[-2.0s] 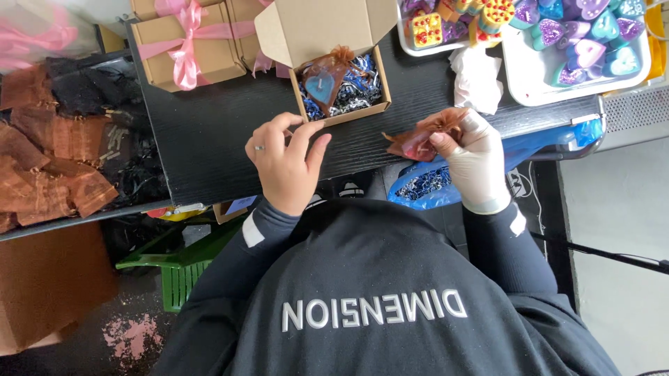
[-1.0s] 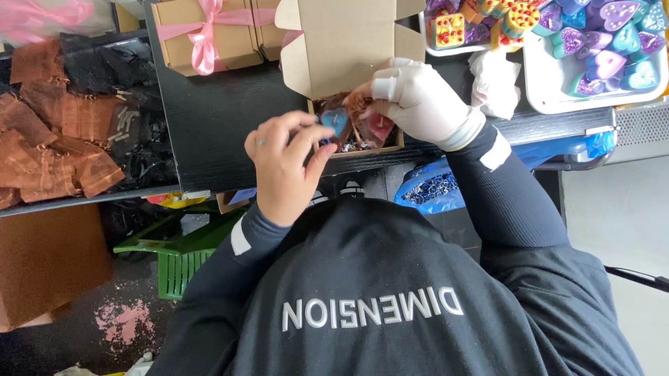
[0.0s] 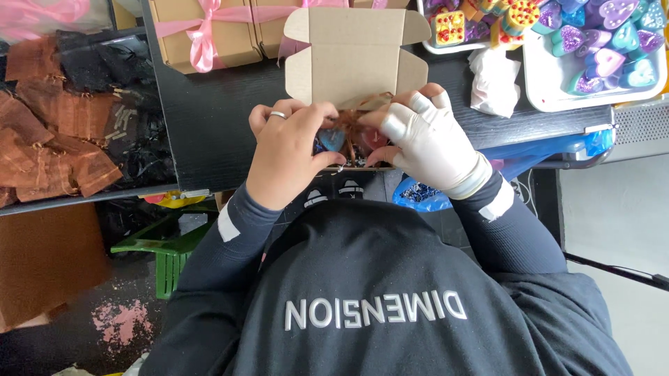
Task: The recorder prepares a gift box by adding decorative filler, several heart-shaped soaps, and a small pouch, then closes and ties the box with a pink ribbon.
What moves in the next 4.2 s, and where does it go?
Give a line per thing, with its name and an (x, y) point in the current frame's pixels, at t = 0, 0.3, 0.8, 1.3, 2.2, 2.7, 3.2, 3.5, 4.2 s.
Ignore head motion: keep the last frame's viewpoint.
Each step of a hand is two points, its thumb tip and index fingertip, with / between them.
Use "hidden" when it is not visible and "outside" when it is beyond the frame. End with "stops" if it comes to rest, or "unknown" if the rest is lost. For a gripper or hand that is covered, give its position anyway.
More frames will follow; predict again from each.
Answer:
left hand: (345, 162)/(335, 117) (347, 160)/(339, 115) (352, 154)/(348, 144) (356, 156)/(352, 144) (358, 151)/(365, 125) (359, 151)/(360, 126) (353, 145)/(361, 127) (361, 146)/(361, 127) (362, 145)/(362, 125)
right hand: (371, 167)/(362, 120) (371, 157)/(355, 116) (367, 163)/(364, 116) (368, 163)/(373, 128) (373, 173)/(396, 105) (371, 169)/(388, 127) (363, 185)/(365, 163) (357, 184)/(367, 162) (362, 194)/(383, 121)

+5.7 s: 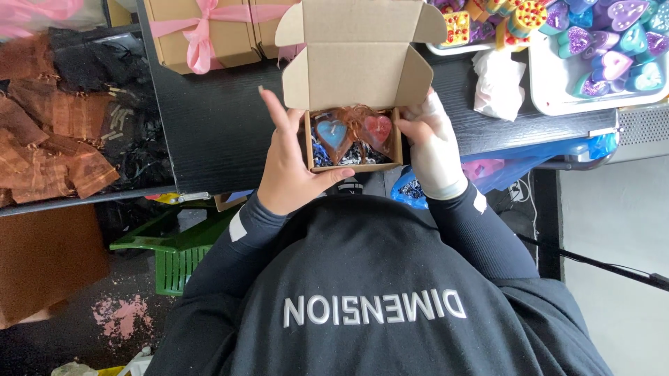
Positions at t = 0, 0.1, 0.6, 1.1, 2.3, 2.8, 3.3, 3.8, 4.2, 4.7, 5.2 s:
brown cardboard gift box: (354, 115) (355, 120) (358, 150) (378, 166) (369, 163) (370, 166) (373, 169) (398, 175) (419, 120) (424, 126) (427, 119)
brown pouch with red heart soap: (375, 129) (377, 133) (383, 144) hidden hidden hidden hidden hidden hidden hidden hidden
left hand: (357, 174)/(262, 92) (355, 175)/(253, 94) (348, 182)/(314, 110) (349, 188)/(332, 140) (336, 184)/(308, 131) (338, 188)/(312, 146) (346, 189)/(332, 177) (366, 193)/(358, 123) (387, 161)/(382, 102) (390, 165)/(387, 105) (392, 158)/(391, 97)
right hand: (403, 127)/(404, 72) (411, 121)/(398, 84) (379, 192)/(409, 122) (414, 158)/(408, 129) (396, 189)/(430, 133) (396, 188)/(415, 139) (401, 189)/(420, 170) (418, 198)/(441, 183) (468, 174)/(470, 172) (451, 165)/(455, 162) (485, 177)/(481, 166)

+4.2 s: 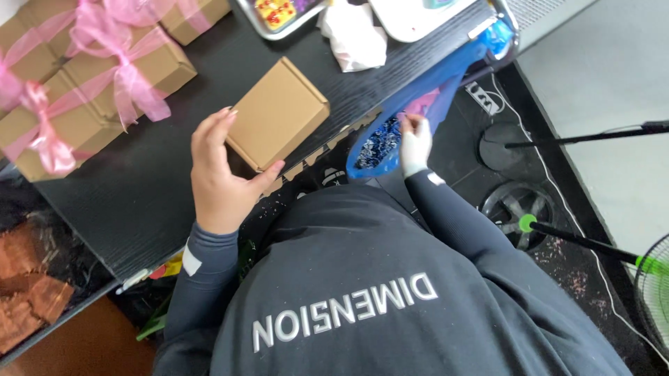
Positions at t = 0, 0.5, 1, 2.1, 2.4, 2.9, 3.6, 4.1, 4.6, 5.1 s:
brown cardboard gift box: (276, 114) (287, 117) (285, 108) (243, 114) (243, 114) (243, 114) (243, 114) (231, 117) (244, 178) (226, 188)
sheer pink ribbon: (420, 106) (424, 104) (418, 110) (271, 190) (255, 196) (277, 179) (211, 241) (239, 210) (238, 253) (241, 158)
left hand: (280, 162)/(231, 114) (287, 164)/(240, 114) (286, 157)/(240, 105) (258, 205)/(268, 196) (230, 220)/(241, 208) (220, 222)/(226, 209) (232, 217)/(243, 206) (249, 186)/(265, 159) (230, 193)/(245, 172) (212, 191)/(208, 156)
right hand: (405, 120)/(407, 116) (395, 114)/(399, 109) (422, 115)/(414, 106) (326, 156)/(311, 135) (336, 150)/(327, 142) (374, 99)/(353, 81) (323, 133)/(289, 72) (268, 149)/(270, 84) (296, 140)/(256, 105) (266, 124)/(235, 73)

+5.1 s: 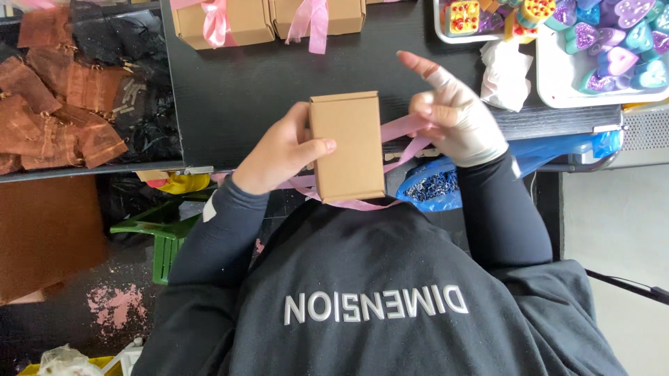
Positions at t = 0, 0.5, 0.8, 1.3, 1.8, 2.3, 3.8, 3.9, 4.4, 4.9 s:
brown cardboard gift box: (347, 146) (332, 135) (333, 135) (333, 135) (349, 142) (340, 146) (340, 149) (340, 149) (342, 150) (367, 128)
sheer pink ribbon: (399, 127) (393, 123) (392, 125) (419, 113) (417, 110) (416, 104) (421, 124) (413, 151) (422, 154) (433, 174)
left hand: (330, 143)/(330, 112) (320, 131)/(275, 74) (276, 118)/(254, 32) (425, 126)/(445, 42) (354, 201)/(374, 99) (327, 200)/(374, 118) (326, 200)/(367, 137) (327, 200)/(370, 137) (329, 199)/(376, 137) (381, 173)/(391, 97)
right hand: (421, 112)/(405, 58) (433, 103)/(422, 62) (438, 105)/(430, 77) (413, 117)/(400, 114) (458, 90)/(446, 94) (462, 80)/(460, 86) (476, 124)/(483, 113) (471, 131)/(480, 111) (498, 142)/(500, 120) (491, 229)/(484, 223)

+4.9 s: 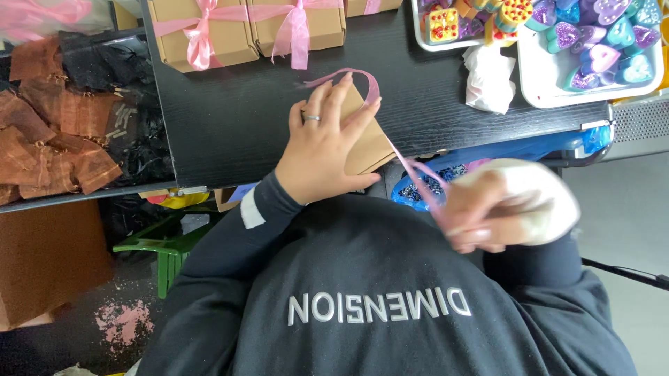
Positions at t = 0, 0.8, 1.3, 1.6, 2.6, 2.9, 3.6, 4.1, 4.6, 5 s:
brown cardboard gift box: (355, 136) (367, 146) (370, 149) (369, 146) (393, 145) (392, 148) (396, 147) (418, 174) (428, 172) (385, 151)
sheer pink ribbon: (416, 180) (334, 165) (334, 160) (339, 152) (389, 146) (387, 148) (393, 147) (422, 173) (433, 169) (388, 149)
left hand: (372, 179)/(377, 104) (371, 137)/(368, 95) (372, 135)/(353, 84) (369, 134)/(353, 84) (369, 135)/(378, 107) (361, 138)/(375, 108) (355, 127)/(361, 106) (314, 187)/(332, 187) (336, 211)/(368, 186) (336, 140)/(361, 147)
right hand: (475, 232)/(467, 226) (376, 101)/(379, 93) (363, 112)/(369, 82) (376, 98)/(378, 80) (434, 170)/(444, 175) (428, 169)/(430, 187) (431, 166)/(450, 190) (470, 174)/(491, 189) (484, 166)/(509, 179) (442, 157)/(457, 168)

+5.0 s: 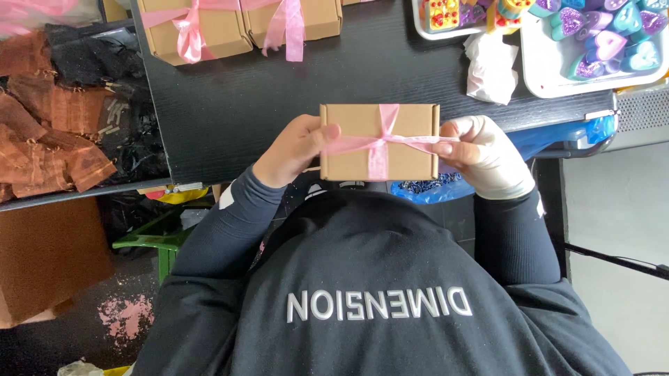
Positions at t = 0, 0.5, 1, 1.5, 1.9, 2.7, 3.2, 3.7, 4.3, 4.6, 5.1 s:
brown cardboard gift box: (379, 142) (362, 157) (355, 151) (360, 154) (356, 135) (362, 130) (365, 132) (366, 132) (362, 129) (362, 127) (362, 123)
sheer pink ribbon: (383, 140) (367, 155) (359, 147) (361, 152) (357, 134) (368, 123) (357, 119) (357, 122) (361, 117) stops
left hand: (329, 131)/(355, 138) (302, 124)/(350, 123) (293, 114)/(345, 121) (313, 127)/(343, 113) (347, 140)/(316, 85) (369, 177)/(366, 150) (332, 122)/(331, 78) (348, 109)/(335, 96) (365, 134)/(353, 118) (361, 130)/(346, 127) (359, 124)/(347, 127)
right hand: (438, 148)/(453, 159) (418, 165)/(394, 147) (419, 162)/(400, 156) (412, 159)/(405, 156) (405, 149)/(416, 158) (406, 118)/(400, 134) (403, 133)/(394, 147) (412, 157)/(414, 162) (414, 136)/(423, 149) (393, 144)/(405, 153) (356, 146)/(383, 143)

